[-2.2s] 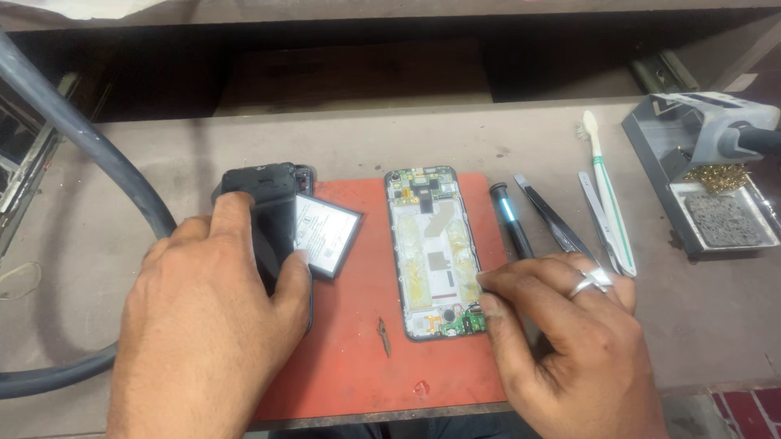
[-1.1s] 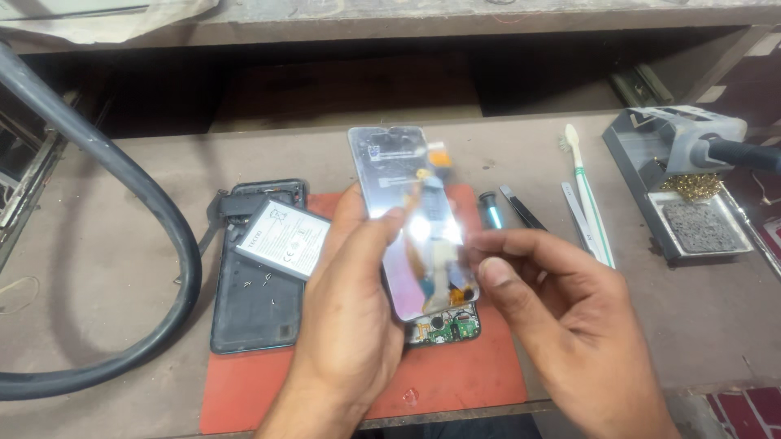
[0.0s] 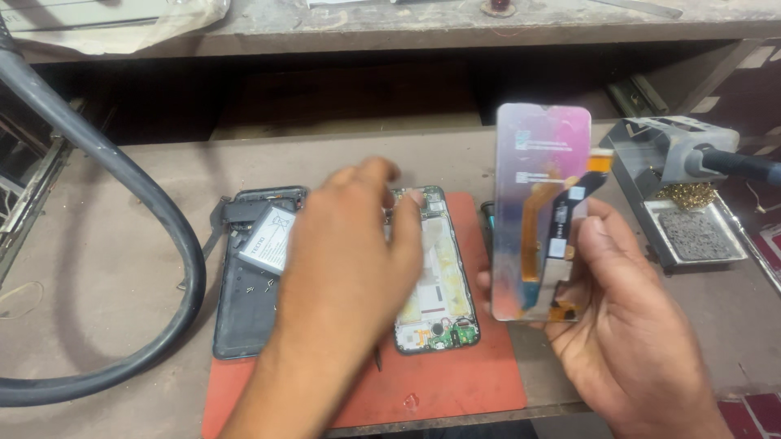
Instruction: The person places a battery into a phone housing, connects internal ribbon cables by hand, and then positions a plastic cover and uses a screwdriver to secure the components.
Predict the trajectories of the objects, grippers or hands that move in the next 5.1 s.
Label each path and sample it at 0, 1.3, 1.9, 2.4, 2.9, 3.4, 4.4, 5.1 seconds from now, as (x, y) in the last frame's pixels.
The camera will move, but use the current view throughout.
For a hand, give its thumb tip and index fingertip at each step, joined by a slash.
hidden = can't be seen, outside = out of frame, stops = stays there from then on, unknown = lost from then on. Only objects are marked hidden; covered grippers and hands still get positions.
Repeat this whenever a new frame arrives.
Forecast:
phone display panel with ribbon cable: (539, 213) (564, 200) (572, 211) (566, 226) (554, 239) (543, 218) (527, 248) (532, 233)
phone midframe with circuit boards: (436, 271) (430, 207) (388, 205) (382, 204) (385, 205) (426, 228) (429, 222) (458, 253)
left hand: (414, 192)/(393, 176) (436, 179)/(391, 65) (352, 188)/(337, 68) (351, 188)/(334, 61) (356, 195)/(339, 64) (409, 210)/(393, 92) (417, 219)/(389, 83) (444, 231)/(426, 116)
right hand: (605, 224)/(541, 202) (608, 236)/(568, 179) (595, 260)/(593, 181) (588, 274)/(600, 185) (577, 287)/(610, 181) (562, 263)/(575, 179) (558, 280)/(591, 188) (535, 281)/(547, 184)

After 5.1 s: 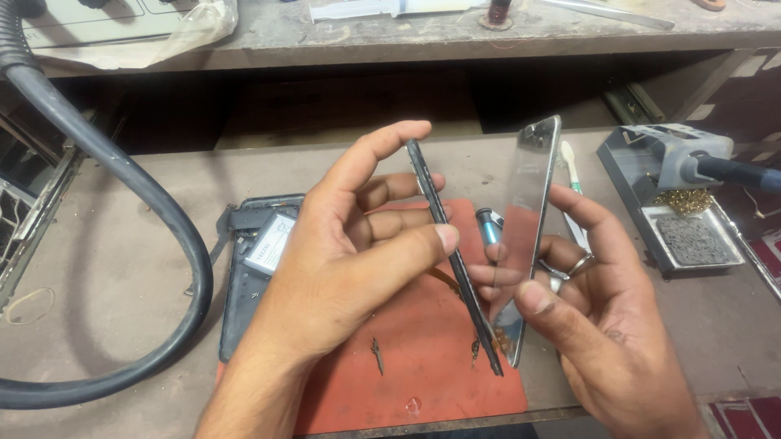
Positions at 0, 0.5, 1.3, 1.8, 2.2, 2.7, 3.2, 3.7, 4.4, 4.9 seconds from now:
phone display panel with ribbon cable: (528, 238) (539, 234) (517, 247) (482, 254) (466, 256) (468, 270) (464, 234) hidden hidden hidden
phone midframe with circuit boards: (455, 257) (452, 261) (453, 263) (463, 266) (460, 264) (463, 267) (462, 240) (446, 243) (420, 239) (456, 260)
blue and black screwdriver: (489, 232) (489, 232) (489, 232) (489, 232) (489, 232) (489, 232) (489, 232) (505, 238) (521, 244) (549, 226)
black tweezers: (549, 268) (549, 268) (549, 268) (549, 268) (549, 268) (549, 268) (549, 268) (538, 250) (525, 232) (565, 229)
left hand: (442, 236)/(423, 125) (432, 242)/(421, 129) (435, 249)/(420, 127) (451, 250)/(438, 134) (456, 248)/(438, 133) (459, 249)/(440, 137) (449, 239)/(429, 128) (372, 210)/(378, 207) (355, 221)/(361, 220) (398, 229)/(394, 226)
right hand: (532, 285)/(542, 189) (534, 290)/(545, 194) (511, 309)/(550, 187) (497, 318)/(503, 216) (491, 319)/(478, 241) (487, 316)/(470, 252) (494, 326)/(476, 246) (520, 254)/(480, 236) (534, 260)/(542, 236) (558, 238)/(573, 226)

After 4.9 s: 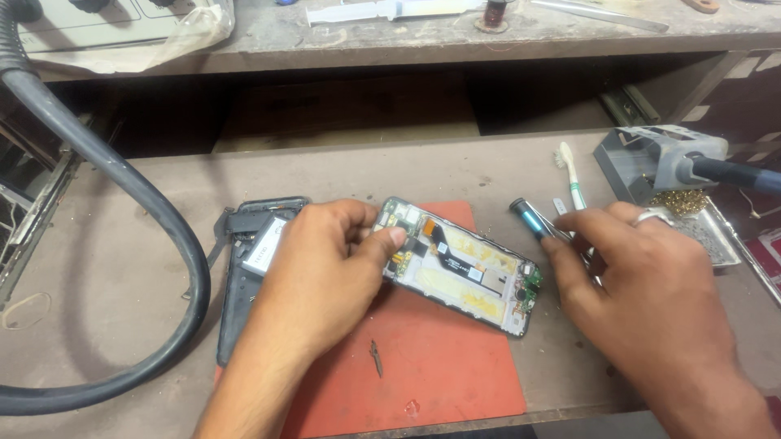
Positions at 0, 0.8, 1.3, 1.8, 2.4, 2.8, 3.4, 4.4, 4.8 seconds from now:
phone midframe with circuit boards: (454, 266) (435, 275) (429, 261) (435, 282) (425, 284) (419, 290) (423, 290) (413, 289) (413, 289)
blue and black screwdriver: (545, 232) (540, 251) stops
black tweezers: (561, 234) (567, 250) stops
left hand: (397, 235)/(393, 232) (395, 193)/(397, 191) (353, 253)/(344, 200) (368, 285)/(354, 250) (389, 274)/(394, 247) (391, 267)/(389, 256) (394, 258)/(400, 247) (372, 323)/(387, 277) (367, 315)/(394, 280)
right hand: (555, 243)/(569, 231) (482, 298)/(484, 277) (483, 310)/(473, 216) (500, 315)/(468, 250) (440, 291)/(431, 263) (425, 296)/(416, 260) (424, 292)/(431, 268) (434, 293)/(421, 276) (432, 294)/(419, 276)

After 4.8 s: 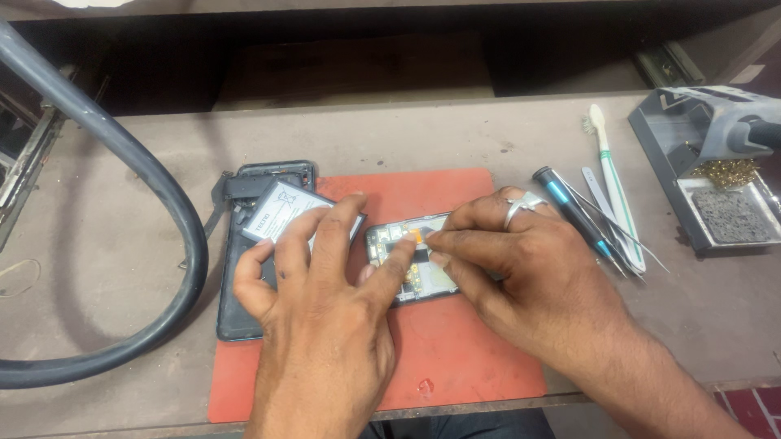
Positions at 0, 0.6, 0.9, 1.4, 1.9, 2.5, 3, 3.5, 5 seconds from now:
left hand: (377, 285)/(407, 248) (374, 285)/(407, 254) (371, 288)/(406, 249) (377, 286)/(402, 243) (372, 288)/(401, 249) (372, 284)/(408, 242) (368, 286)/(403, 248) (370, 305)/(407, 255) (377, 298)/(408, 252)

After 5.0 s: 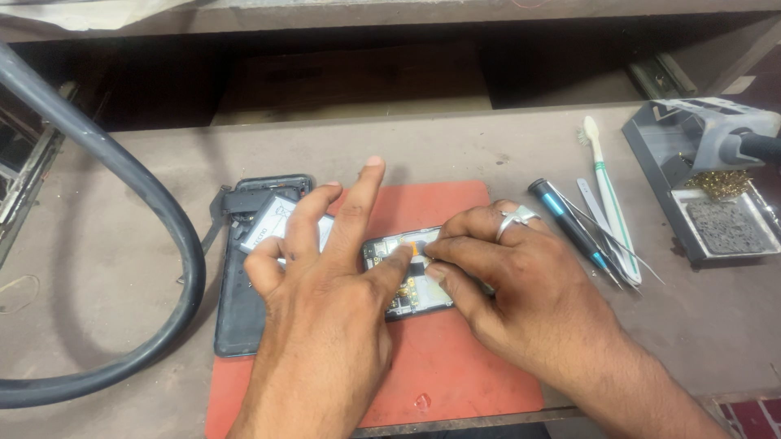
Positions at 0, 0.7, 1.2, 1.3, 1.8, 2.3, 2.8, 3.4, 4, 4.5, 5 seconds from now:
phone midframe with circuit boards: (425, 271) (462, 263) (461, 267) (454, 265) (447, 258) (452, 268) (444, 265) (423, 243) stops
left hand: (372, 308)/(403, 262) (384, 290)/(393, 246) (383, 292)/(399, 244) (390, 289)/(406, 231) (398, 303)/(408, 239) (439, 299)/(427, 240) (444, 375)/(422, 270) (422, 335)/(434, 304) (423, 334)/(435, 304) (414, 340)/(443, 315) (419, 344)/(442, 318)
right hand: (437, 275)/(434, 253) (509, 311)/(477, 190) (486, 329)/(488, 174) (480, 327)/(489, 181) (431, 319)/(513, 169) (496, 346)/(511, 243) (498, 349)/(507, 266) (500, 316)/(474, 296) (501, 322)/(473, 304) (500, 323)/(470, 303) (488, 339)/(469, 310)

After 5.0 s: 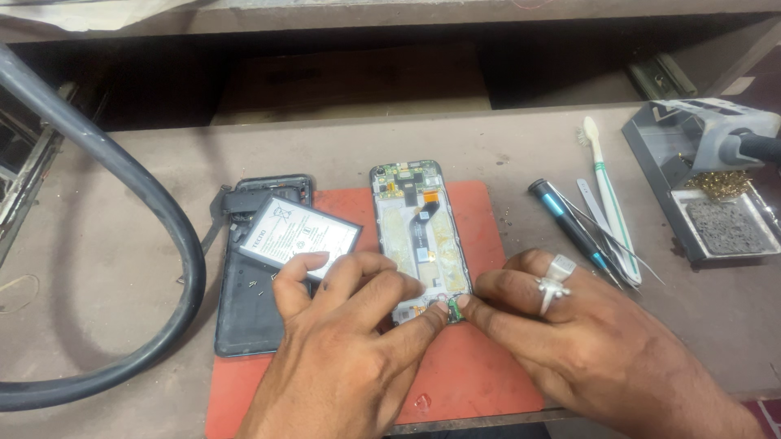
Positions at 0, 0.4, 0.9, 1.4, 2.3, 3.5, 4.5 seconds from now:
left hand: (419, 347)/(443, 321) (420, 344)/(441, 318) (421, 343)/(442, 321) (423, 344)/(443, 319) (420, 346)/(443, 327) (446, 313)/(441, 305) (440, 315)/(445, 295)
right hand: (489, 342)/(469, 312) (493, 327)/(470, 308) (494, 327)/(467, 305) (491, 326)/(466, 306) (485, 329)/(476, 301) stops

